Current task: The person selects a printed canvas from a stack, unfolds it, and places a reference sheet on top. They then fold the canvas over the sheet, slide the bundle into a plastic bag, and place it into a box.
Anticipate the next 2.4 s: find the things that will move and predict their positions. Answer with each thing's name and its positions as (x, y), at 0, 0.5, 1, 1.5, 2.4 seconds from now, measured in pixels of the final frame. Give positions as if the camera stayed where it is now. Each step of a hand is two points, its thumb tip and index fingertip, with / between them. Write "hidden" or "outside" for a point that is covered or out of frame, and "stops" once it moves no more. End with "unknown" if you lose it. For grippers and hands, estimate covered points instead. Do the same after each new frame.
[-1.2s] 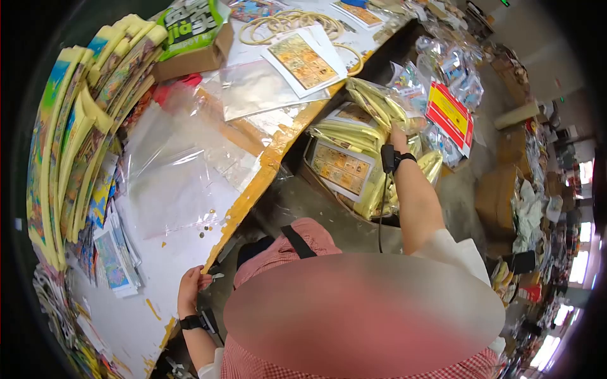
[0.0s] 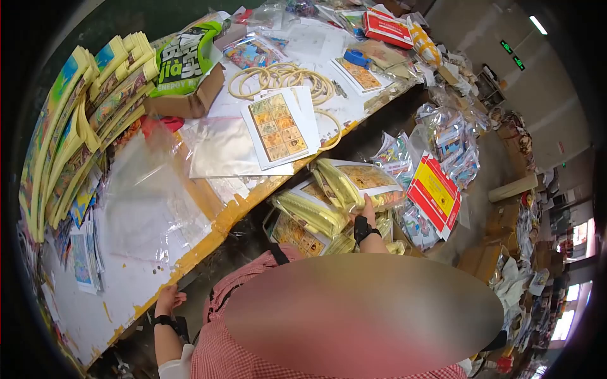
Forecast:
yellow folded canvas with reference sheet in a clear plastic bag: (358, 185) (367, 219) (363, 249) (364, 246) (344, 261)
left hand: (174, 285)/(179, 288) (181, 284)/(183, 288) (194, 285)/(194, 289) (210, 271)/(208, 273) (200, 314)/(200, 317)
right hand: (367, 195)/(361, 199) (383, 251)/(385, 240) (384, 288)/(375, 289) (378, 278)/(384, 277) (325, 211)/(324, 189)

